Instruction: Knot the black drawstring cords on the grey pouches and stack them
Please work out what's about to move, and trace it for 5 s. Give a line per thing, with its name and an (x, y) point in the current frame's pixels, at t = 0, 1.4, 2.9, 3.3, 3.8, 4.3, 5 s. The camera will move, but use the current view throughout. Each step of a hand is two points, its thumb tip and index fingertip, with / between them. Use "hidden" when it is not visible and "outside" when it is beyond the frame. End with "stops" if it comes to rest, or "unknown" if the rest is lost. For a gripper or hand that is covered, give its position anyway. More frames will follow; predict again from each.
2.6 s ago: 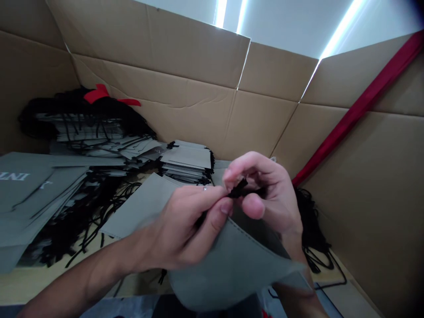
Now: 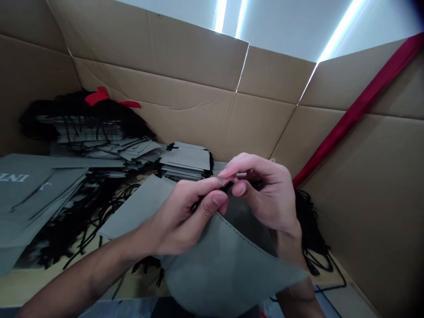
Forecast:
grey INTEX drawstring pouch: hidden hidden hidden hidden hidden (230, 194) (212, 179)
grey INTEX drawstring pouch: (252, 228) (243, 233) (249, 234) (240, 230) (236, 218) (271, 221) (289, 274)
left hand: (227, 194)/(219, 216) (223, 188)/(227, 212) (240, 196)/(227, 191) (233, 186)/(231, 198) (231, 190)/(233, 192) (215, 167)/(191, 191) (144, 257)/(149, 206)
right hand: (222, 187)/(220, 181) (214, 188)/(222, 186) (214, 188)/(222, 187) (217, 180)/(226, 190) (222, 176)/(226, 189) (259, 165)/(266, 169) (241, 178)/(243, 180)

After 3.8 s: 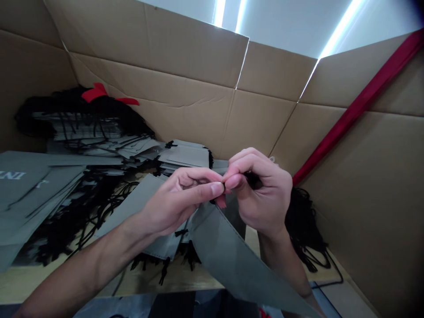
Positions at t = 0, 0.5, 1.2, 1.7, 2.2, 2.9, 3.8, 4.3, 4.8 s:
grey INTEX drawstring pouch: hidden (228, 191) (210, 177) (210, 185) (170, 204) (164, 223) (177, 218) stops
grey INTEX drawstring pouch: (235, 216) (270, 219) (288, 272) (274, 265) (242, 265) (242, 256) (267, 246) (252, 235) (247, 220)
left hand: (231, 188)/(232, 191) (215, 165)/(190, 189) (143, 255)/(149, 204) (157, 238)/(152, 205) (172, 239)/(158, 197) (171, 235)/(149, 191) (170, 229)/(158, 197) (167, 221)/(156, 193) (190, 184)/(191, 174)
right hand: (221, 174)/(226, 188) (259, 163)/(266, 167) (240, 176)/(243, 178) (230, 190)/(228, 189) (203, 192)/(204, 191) (200, 196)/(204, 190) (220, 201)/(223, 197) (226, 203)/(229, 195) (225, 184)/(228, 178)

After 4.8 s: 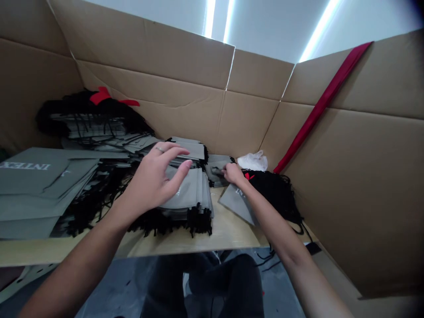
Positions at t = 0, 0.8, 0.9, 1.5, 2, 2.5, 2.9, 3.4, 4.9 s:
grey INTEX drawstring pouch: (237, 201) (222, 208) (220, 203) (217, 199) (221, 196) (226, 199) (226, 205) (224, 203) (228, 193)
grey INTEX drawstring pouch: (219, 169) (210, 155) (197, 170) (201, 170) (196, 174) (193, 182) (193, 189) (194, 180) (190, 177)
left hand: (188, 161)/(189, 156) (195, 146)/(199, 140) (199, 147)/(203, 141) (202, 158)/(213, 156) (206, 158)/(208, 155) (200, 172)/(204, 170) (201, 174)/(201, 171) (200, 171)/(200, 177) (210, 162)/(212, 152)
right hand: (218, 173)/(221, 168) (206, 165)/(200, 155) (211, 159)/(207, 151) (215, 156)/(212, 153) (216, 160)/(213, 155) (213, 169)/(208, 165) (212, 175)/(207, 170) (211, 169)/(207, 164) (210, 159)/(214, 151)

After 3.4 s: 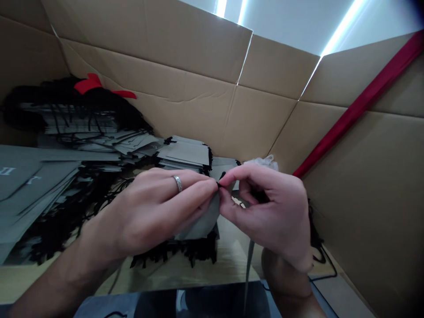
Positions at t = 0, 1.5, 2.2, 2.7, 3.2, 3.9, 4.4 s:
grey INTEX drawstring pouch: (250, 261) (261, 252) (255, 238) (245, 235) (251, 246) (249, 245) (244, 245)
grey INTEX drawstring pouch: (202, 221) (198, 219) (202, 224) (204, 223) (199, 217) (204, 222) (212, 241)
left hand: (211, 200)/(210, 208) (227, 186)/(232, 174) (228, 191)/(229, 182) (222, 187)/(223, 179) (214, 181)/(223, 184) (213, 186)/(224, 192) (212, 186)/(213, 188)
right hand: (226, 192)/(222, 188) (226, 182)/(235, 171) (222, 179)/(229, 168) (229, 179)/(236, 173) (230, 186)/(230, 184) (225, 183)/(227, 184) (226, 189)/(228, 187)

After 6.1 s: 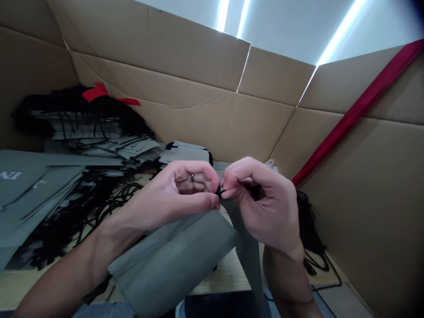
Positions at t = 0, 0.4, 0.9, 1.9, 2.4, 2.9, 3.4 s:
grey INTEX drawstring pouch: (250, 254) (261, 257) (264, 256) (278, 258) (273, 250) (274, 250) (283, 270)
grey INTEX drawstring pouch: (176, 258) (185, 261) (204, 231) (215, 232) (200, 253) (207, 265) (222, 233)
left hand: (229, 213)/(220, 197) (220, 214)/(217, 209) (224, 199)/(219, 183) (209, 202)/(223, 207) (209, 207)/(216, 209) (221, 210)/(227, 200) (227, 202)/(230, 187)
right hand: (217, 186)/(227, 196) (214, 195)/(211, 186) (216, 191)/(227, 183) (225, 198)/(224, 197) (225, 203)/(225, 206) (233, 194)/(236, 197) (226, 191)/(230, 190)

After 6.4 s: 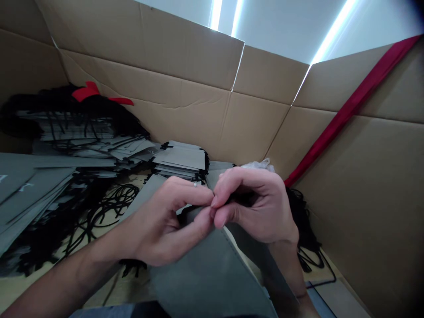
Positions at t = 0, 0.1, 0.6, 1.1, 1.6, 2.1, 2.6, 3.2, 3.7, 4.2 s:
grey INTEX drawstring pouch: (272, 269) (268, 265) (268, 256) (277, 254) (270, 258) (273, 260) (263, 264) (271, 253) (282, 258) (283, 258)
grey INTEX drawstring pouch: (205, 278) (205, 281) (211, 281) (214, 259) (203, 236) (207, 237) (202, 241) (209, 235) (218, 247) (208, 246)
left hand: (221, 218)/(196, 234) (220, 217)/(200, 240) (221, 215)/(205, 238) (224, 197)/(213, 213) (216, 195)/(222, 192) (221, 198)/(222, 210) (216, 196)/(214, 209) (217, 195)/(211, 204) (221, 195)/(213, 210) (221, 190)/(217, 205)
right hand: (199, 236)/(214, 211) (207, 252)/(223, 219) (231, 219)/(220, 207) (215, 195)/(225, 180) (214, 190)/(221, 186) (211, 194)/(227, 196) (210, 185)/(222, 194) (224, 176)/(219, 174) (219, 187)/(226, 180) (209, 205)/(212, 191)

